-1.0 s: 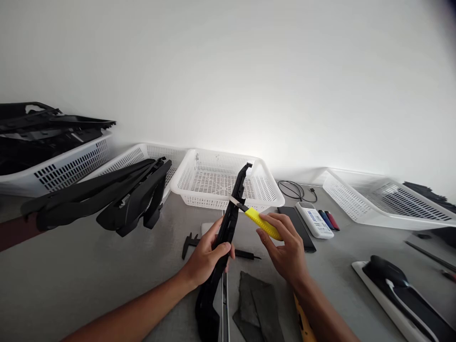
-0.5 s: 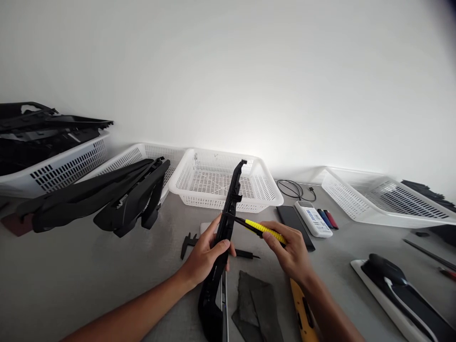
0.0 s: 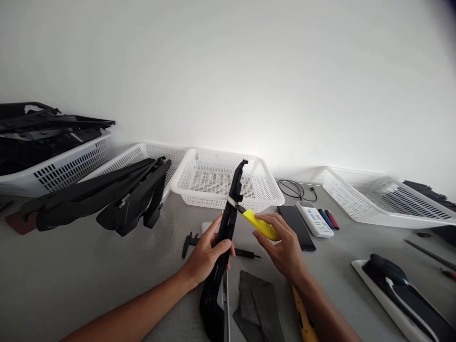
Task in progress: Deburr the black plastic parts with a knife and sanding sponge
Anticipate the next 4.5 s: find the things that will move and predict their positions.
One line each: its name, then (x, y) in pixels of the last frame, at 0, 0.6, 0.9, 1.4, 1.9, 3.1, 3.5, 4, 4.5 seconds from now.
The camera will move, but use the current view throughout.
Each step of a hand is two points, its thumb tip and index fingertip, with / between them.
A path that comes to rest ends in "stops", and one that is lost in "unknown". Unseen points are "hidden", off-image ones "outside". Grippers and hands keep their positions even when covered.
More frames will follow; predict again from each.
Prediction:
long black plastic trim part: (225, 235) (225, 234) (223, 233) (223, 232) (227, 216) (221, 208) (222, 208) (221, 208) (226, 201)
yellow utility knife: (257, 222) (265, 219) (253, 231) (255, 232) (251, 222) (257, 233) (256, 228) (251, 232) (257, 223)
left hand: (232, 238)/(227, 213) (231, 237)/(227, 213) (230, 235)/(226, 213) (231, 236)/(227, 213) (231, 237)/(233, 223) (229, 230)/(230, 228) (231, 234)/(230, 229) (228, 231)/(229, 230) (233, 240)/(234, 228)
right hand: (256, 230)/(253, 218) (266, 223)/(262, 220) (253, 236)/(250, 227) (259, 234)/(254, 235) (255, 232)/(250, 221) (261, 238)/(254, 231) (262, 231)/(255, 231) (256, 241)/(248, 231) (259, 229)/(253, 219)

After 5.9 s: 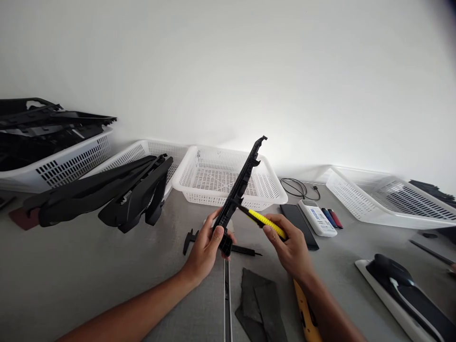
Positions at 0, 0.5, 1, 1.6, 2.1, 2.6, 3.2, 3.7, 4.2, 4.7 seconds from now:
long black plastic trim part: (236, 195) (241, 193) (251, 198) (251, 192) (236, 186) (238, 186) (230, 183) (249, 192) (225, 181) (202, 186)
yellow utility knife: (264, 220) (258, 224) (293, 211) (265, 221) (257, 228) (272, 236) stops
white and grey sanding sponge: (228, 227) (228, 227) (228, 227) (228, 227) (228, 227) (228, 227) (228, 227) (237, 227) (249, 281) (257, 271)
black caliper: (223, 246) (223, 246) (223, 246) (223, 246) (223, 246) (226, 245) (224, 245) (229, 255) (228, 255) (226, 249)
left hand: (223, 224)/(224, 209) (219, 220)/(223, 209) (220, 220)/(225, 211) (216, 219)/(222, 210) (210, 217)/(218, 211) (211, 217)/(220, 211) (206, 216)/(216, 218) (214, 218)/(221, 213) (203, 217)/(209, 208) (200, 224)/(196, 213)
right hand: (264, 225)/(261, 223) (258, 240)/(255, 208) (297, 209)/(285, 200) (262, 232)/(254, 220) (259, 230)/(255, 223) (250, 252)/(249, 252) (251, 238)/(254, 246) (247, 247)/(240, 220) (236, 286)/(231, 252) (240, 271)/(225, 247)

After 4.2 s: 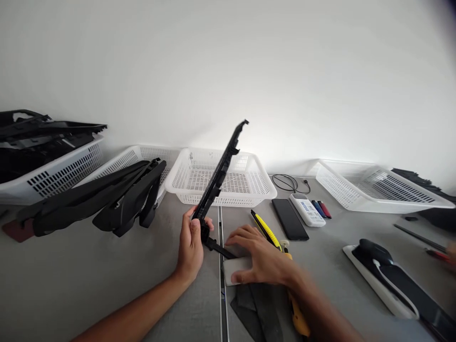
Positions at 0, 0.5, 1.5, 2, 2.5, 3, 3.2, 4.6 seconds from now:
long black plastic trim part: (217, 181) (195, 187) (199, 180) (209, 176) (197, 176) (217, 204) (221, 208) (213, 203)
white and grey sanding sponge: (238, 271) (246, 261) (238, 255) (237, 249) (236, 250) (256, 251) (236, 263) (235, 267)
black caliper: (222, 251) (233, 257) (241, 251) stops
left hand: (196, 216)/(203, 207) (194, 223)/(191, 214) (193, 221)/(191, 207) (199, 222)/(198, 209) (195, 219)/(194, 212) (207, 234)/(216, 250) (197, 236)/(210, 231) (187, 233)/(209, 218)
right hand: (232, 279)/(226, 248) (235, 266)/(220, 244) (235, 256)/(215, 243) (235, 253)/(215, 245) (232, 251)/(211, 236) (236, 251)/(231, 231) (222, 267)/(209, 249) (225, 275)/(208, 267)

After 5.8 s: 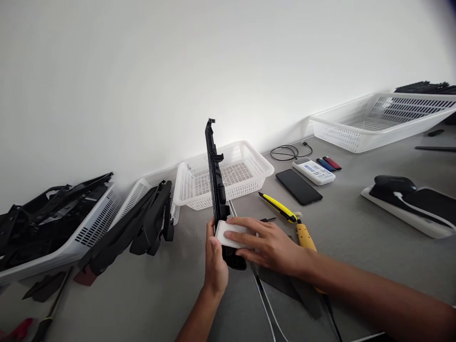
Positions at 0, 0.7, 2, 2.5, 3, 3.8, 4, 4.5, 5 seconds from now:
long black plastic trim part: (217, 195) (213, 196) (219, 203) (212, 197) (222, 198) (231, 196) (215, 196) (211, 202) (219, 201)
white and grey sanding sponge: (234, 235) (242, 256) (234, 232) (235, 232) (233, 230) (238, 235) (240, 226) (240, 234) (250, 209)
left hand: (209, 236)/(218, 217) (200, 237)/(224, 229) (205, 228)/(219, 214) (210, 231)/(214, 216) (219, 236)/(226, 218) (240, 242)/(235, 230) (230, 237)/(229, 226) (198, 234)/(215, 225) (213, 229)/(225, 226)
right hand: (239, 250)/(225, 236) (236, 250)/(245, 255) (241, 244)/(228, 239) (241, 244)/(228, 239) (242, 242)/(231, 238) (240, 226)/(250, 235) (242, 220)/(252, 232) (242, 227)/(250, 237) (255, 208)/(261, 216)

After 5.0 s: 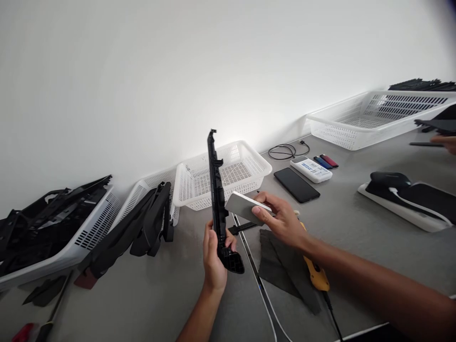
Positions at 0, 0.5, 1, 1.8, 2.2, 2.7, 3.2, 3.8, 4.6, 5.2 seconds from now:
long black plastic trim part: (217, 201) (232, 200) (232, 200) (228, 201) (230, 218) (233, 222) (238, 227) (243, 238) (239, 239) (242, 234)
white and grey sanding sponge: (247, 208) (244, 212) (244, 212) (247, 203) (239, 220) (241, 211) (234, 223) (239, 231) (244, 230) (249, 218)
left hand: (212, 228)/(224, 226) (232, 231)/(233, 224) (235, 231)/(234, 223) (236, 233)/(240, 228) (236, 232)/(238, 221) (240, 234)/(242, 222) (233, 232)/(242, 234) (237, 235)/(240, 229) (234, 232)/(245, 224) (233, 233)/(239, 220)
right hand: (252, 207)/(259, 214) (257, 222)/(250, 221) (254, 225)/(253, 220) (254, 214)/(257, 210) (251, 227)/(246, 225) (249, 222)/(245, 220) (250, 228)/(230, 218) (239, 247)/(239, 227) (244, 238)/(235, 225) (244, 233)/(236, 219)

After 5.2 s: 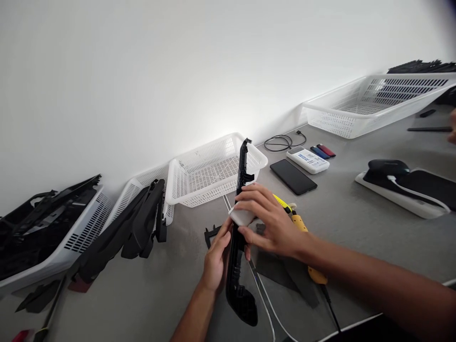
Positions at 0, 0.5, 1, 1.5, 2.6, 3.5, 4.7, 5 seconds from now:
long black plastic trim part: (237, 231) (239, 228) (243, 232) (220, 217) (220, 214) (240, 240) (235, 244) (229, 243)
white and grey sanding sponge: (244, 215) (238, 228) (245, 206) (242, 216) (245, 231) (245, 214) (240, 225) (254, 208)
left hand: (228, 231)/(234, 216) (240, 243)/(245, 224) (242, 245)/(242, 213) (216, 227)/(212, 205) (227, 231)/(224, 212) (248, 240)/(248, 232) (242, 238)/(233, 212) (233, 238)/(220, 208)
right hand: (240, 230)/(230, 216) (239, 235)/(230, 219) (240, 221)/(236, 204) (238, 227)/(230, 218) (236, 222)/(245, 223) (238, 211)/(250, 210) (237, 212)/(249, 213) (242, 215)/(253, 209)

